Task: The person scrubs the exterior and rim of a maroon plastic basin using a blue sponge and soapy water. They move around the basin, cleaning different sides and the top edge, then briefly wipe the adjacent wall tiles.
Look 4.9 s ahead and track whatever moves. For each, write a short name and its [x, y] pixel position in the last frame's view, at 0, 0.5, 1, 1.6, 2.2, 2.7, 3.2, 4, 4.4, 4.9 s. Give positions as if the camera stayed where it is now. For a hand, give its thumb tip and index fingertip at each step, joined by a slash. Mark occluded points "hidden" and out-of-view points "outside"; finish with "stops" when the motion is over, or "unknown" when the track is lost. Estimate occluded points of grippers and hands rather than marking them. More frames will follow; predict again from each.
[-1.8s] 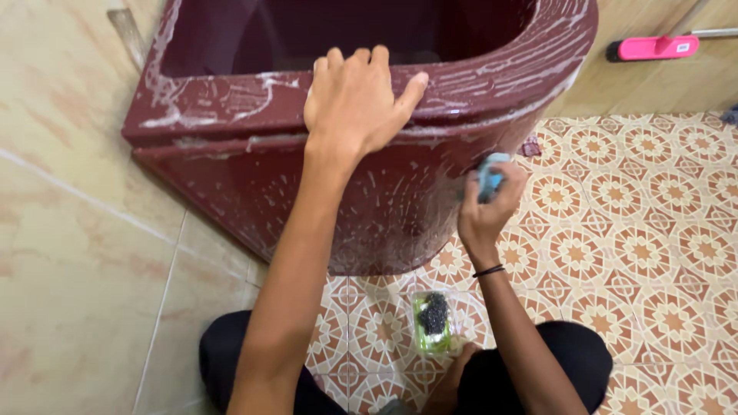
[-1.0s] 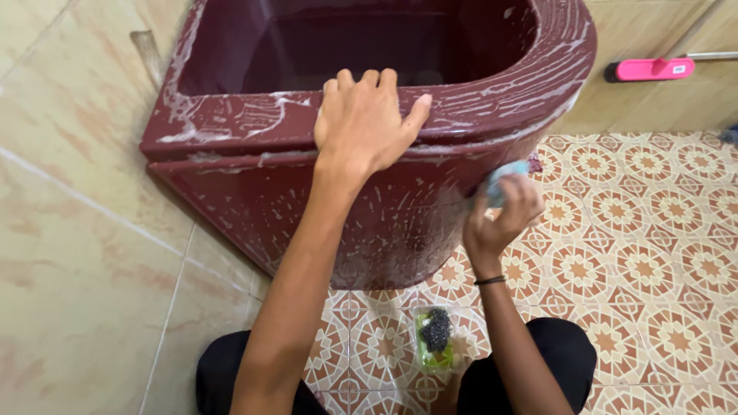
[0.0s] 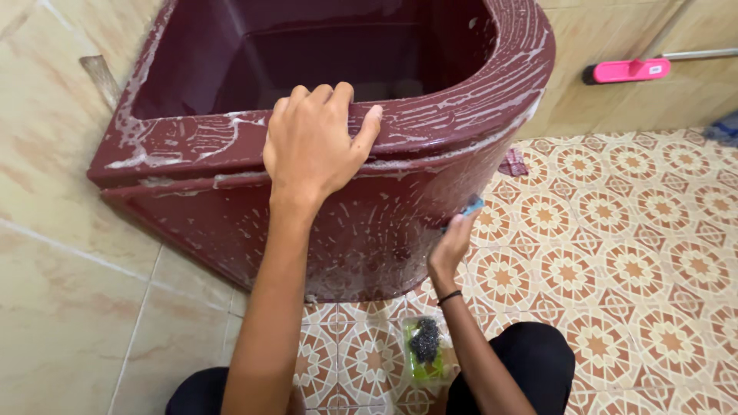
blue sponge: [469, 210] [498, 155] [511, 155] [489, 170] [459, 184] [452, 205] [454, 197] [460, 201] [454, 191] [461, 166]
left hand: [376, 110]/[342, 108] [378, 117]/[339, 112] [386, 117]/[341, 106] [385, 117]/[345, 98] [347, 212]/[332, 163] [420, 230]/[428, 209] [410, 225]/[411, 203] [408, 221]/[412, 205] [409, 221]/[414, 205] [367, 241]/[372, 212]
right hand: [461, 210]/[486, 201] [486, 166]/[518, 142] [498, 169]/[523, 155] [466, 177]/[506, 163] [435, 192]/[482, 169] [432, 231]/[462, 195] [425, 230]/[461, 194] [428, 225]/[469, 194] [428, 220]/[467, 189] [424, 206]/[459, 178]

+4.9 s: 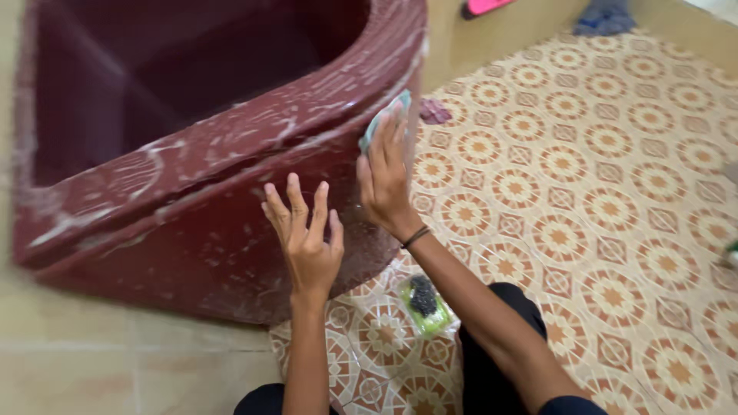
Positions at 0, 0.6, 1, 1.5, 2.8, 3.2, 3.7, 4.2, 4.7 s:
blue sponge: [385, 120] [422, 121] [423, 48] [406, 44] [289, 218] [233, 219] [206, 222] [160, 226] [113, 211]
left hand: [330, 213]/[325, 184] [261, 250]/[235, 213] [258, 255]/[242, 221] [255, 258]/[240, 226] [230, 269]/[229, 259] [218, 270]/[214, 260] [207, 275]/[183, 263] [148, 296]/[151, 287] [117, 310]/[131, 293]
right hand: [368, 166]/[387, 130] [423, 123]/[412, 125] [419, 75]/[423, 49] [391, 89]/[405, 45] [300, 223]/[274, 223] [256, 232]/[227, 232] [232, 240]/[200, 234] [188, 250]/[146, 243] [149, 240]/[95, 230]

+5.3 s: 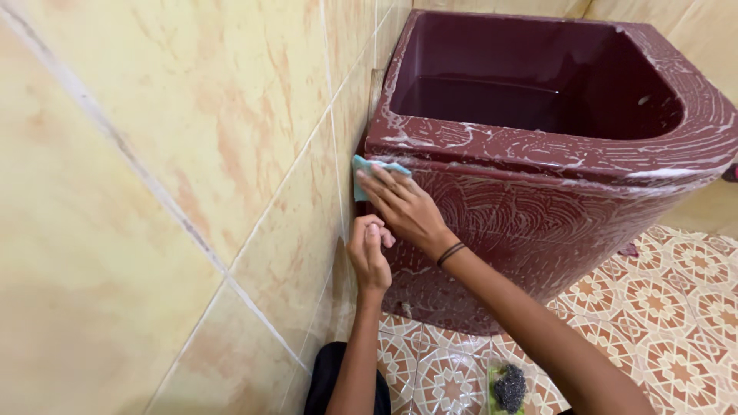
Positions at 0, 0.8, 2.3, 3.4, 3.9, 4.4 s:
blue sponge: [377, 175] [383, 130] [483, 148] [618, 150] [658, 143] [681, 136]
left hand: [370, 224]/[383, 223] [372, 224]/[385, 223] [403, 231]/[406, 230] [499, 140]/[466, 137] stops
right hand: [381, 189]/[357, 170] [366, 155]/[372, 120] [467, 184]/[475, 138] [585, 158]/[600, 145] [622, 154]/[630, 129] [650, 142]/[653, 128]

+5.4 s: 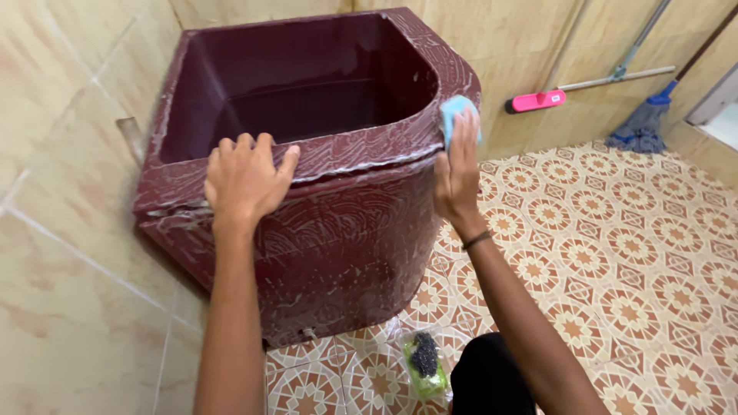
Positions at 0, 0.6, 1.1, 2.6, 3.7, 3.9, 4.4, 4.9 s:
blue sponge: [459, 120] [418, 140] [399, 169] [332, 171] [244, 184] [227, 185] [199, 158] [192, 175]
left hand: [295, 150]/[265, 152] [294, 149]/[266, 154] [294, 150]/[267, 153] [257, 184]/[253, 166] [242, 267]/[201, 240] [240, 270]/[199, 242] [235, 272]/[195, 246] [215, 272]/[165, 253]
right hand: [438, 155]/[462, 117] [396, 175]/[417, 134] [377, 206]/[396, 168] [311, 209]/[316, 169] [243, 229]/[226, 189] [236, 227]/[212, 190] [212, 213]/[185, 173] [206, 229]/[181, 190]

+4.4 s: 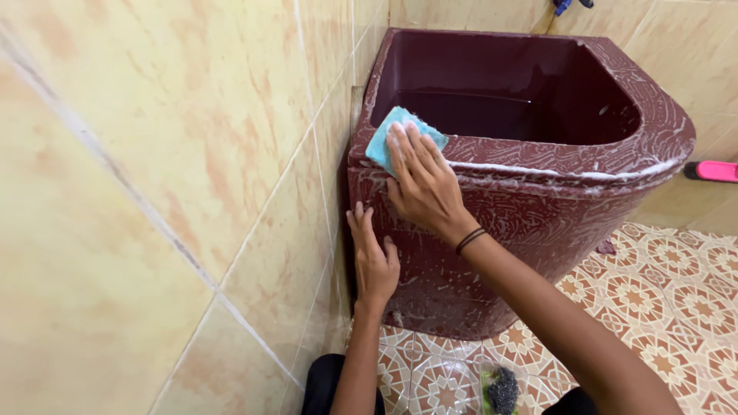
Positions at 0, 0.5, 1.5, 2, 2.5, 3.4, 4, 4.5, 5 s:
blue sponge: [401, 139] [389, 151] [395, 181] [421, 197] [455, 198] [474, 250] [501, 239] [591, 243] [609, 233]
left hand: [386, 239]/[369, 207] [371, 234]/[344, 205] [364, 229]/[345, 207] [369, 230]/[350, 208] [371, 232]/[353, 211] [378, 233]/[360, 211] [381, 235]/[362, 213] stops
right hand: [391, 185]/[389, 148] [381, 196]/[378, 160] [398, 225]/[390, 203] [429, 236]/[416, 216] [456, 233]/[445, 213] [484, 264]/[468, 250] [493, 268]/[494, 246] [571, 249]/[602, 233] [608, 232]/[625, 222]

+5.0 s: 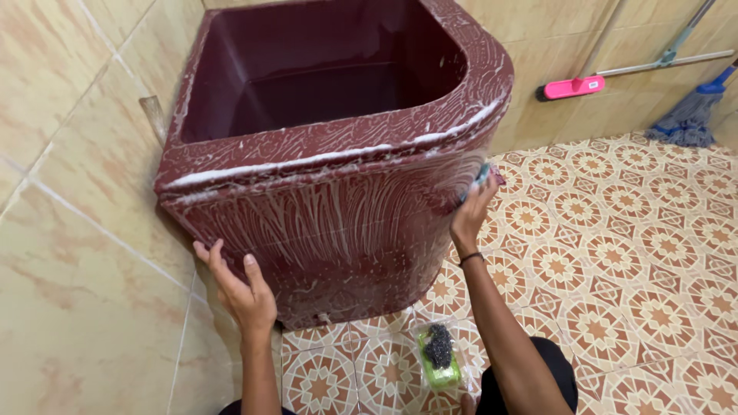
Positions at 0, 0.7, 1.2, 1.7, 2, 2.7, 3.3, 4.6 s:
blue sponge: [480, 179] [457, 234] [457, 198] [410, 200] [450, 234] [430, 224] [459, 179] [482, 145]
left hand: [247, 256]/[216, 238] [255, 254]/[222, 236] [319, 259]/[283, 229] [317, 263]/[294, 229] stops
right hand: [478, 179]/[492, 164] [454, 227]/[458, 222] [435, 211]/[466, 193] [394, 223]/[430, 195] [436, 230]/[459, 222] [404, 239]/[433, 219] [428, 196]/[465, 176] [461, 165]/[491, 140]

